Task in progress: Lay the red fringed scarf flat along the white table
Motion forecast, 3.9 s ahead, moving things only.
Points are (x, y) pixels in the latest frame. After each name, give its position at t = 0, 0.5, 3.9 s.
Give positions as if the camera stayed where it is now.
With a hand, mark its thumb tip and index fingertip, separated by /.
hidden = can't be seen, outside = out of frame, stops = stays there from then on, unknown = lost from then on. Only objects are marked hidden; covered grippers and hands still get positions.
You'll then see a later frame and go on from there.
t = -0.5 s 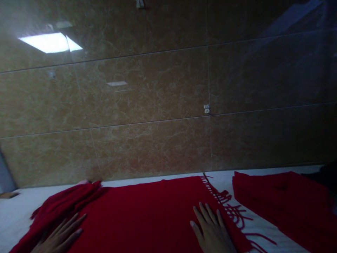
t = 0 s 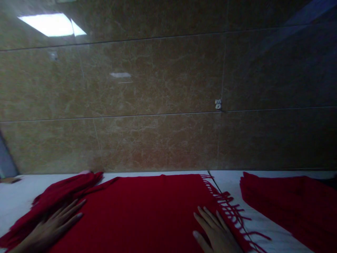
red fringed scarf: (126, 214) (116, 216) (98, 212)
right hand: (194, 233)/(191, 214) (193, 226)/(191, 210) (184, 191)/(189, 181)

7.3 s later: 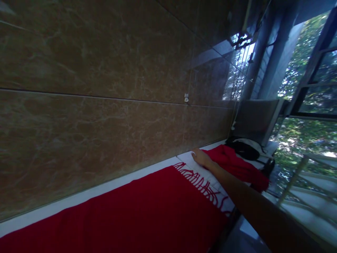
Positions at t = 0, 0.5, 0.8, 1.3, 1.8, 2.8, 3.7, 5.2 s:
red fringed scarf: (105, 228) (103, 227) (111, 219) outside outside outside outside outside
right hand: (190, 155)/(189, 152) (153, 188)/(152, 177) (152, 187)/(152, 176) (157, 179)/(156, 170) (157, 179)/(157, 171) (159, 176)/(158, 171) (163, 171)/(165, 167) (163, 171)/(167, 171)

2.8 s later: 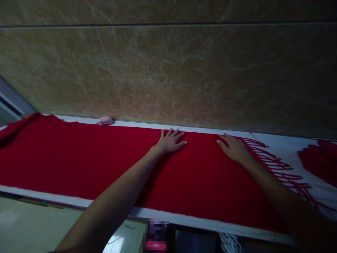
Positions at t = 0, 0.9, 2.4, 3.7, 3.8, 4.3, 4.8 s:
right hand: (218, 141)/(218, 136) (226, 138)/(229, 135) (227, 138)/(230, 140) stops

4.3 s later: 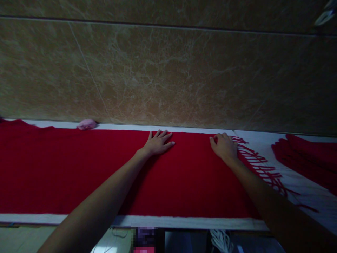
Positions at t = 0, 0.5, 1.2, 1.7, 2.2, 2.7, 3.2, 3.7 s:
right hand: (212, 138)/(215, 140) (212, 138)/(215, 139) (211, 138)/(214, 140) (210, 137)/(213, 135) stops

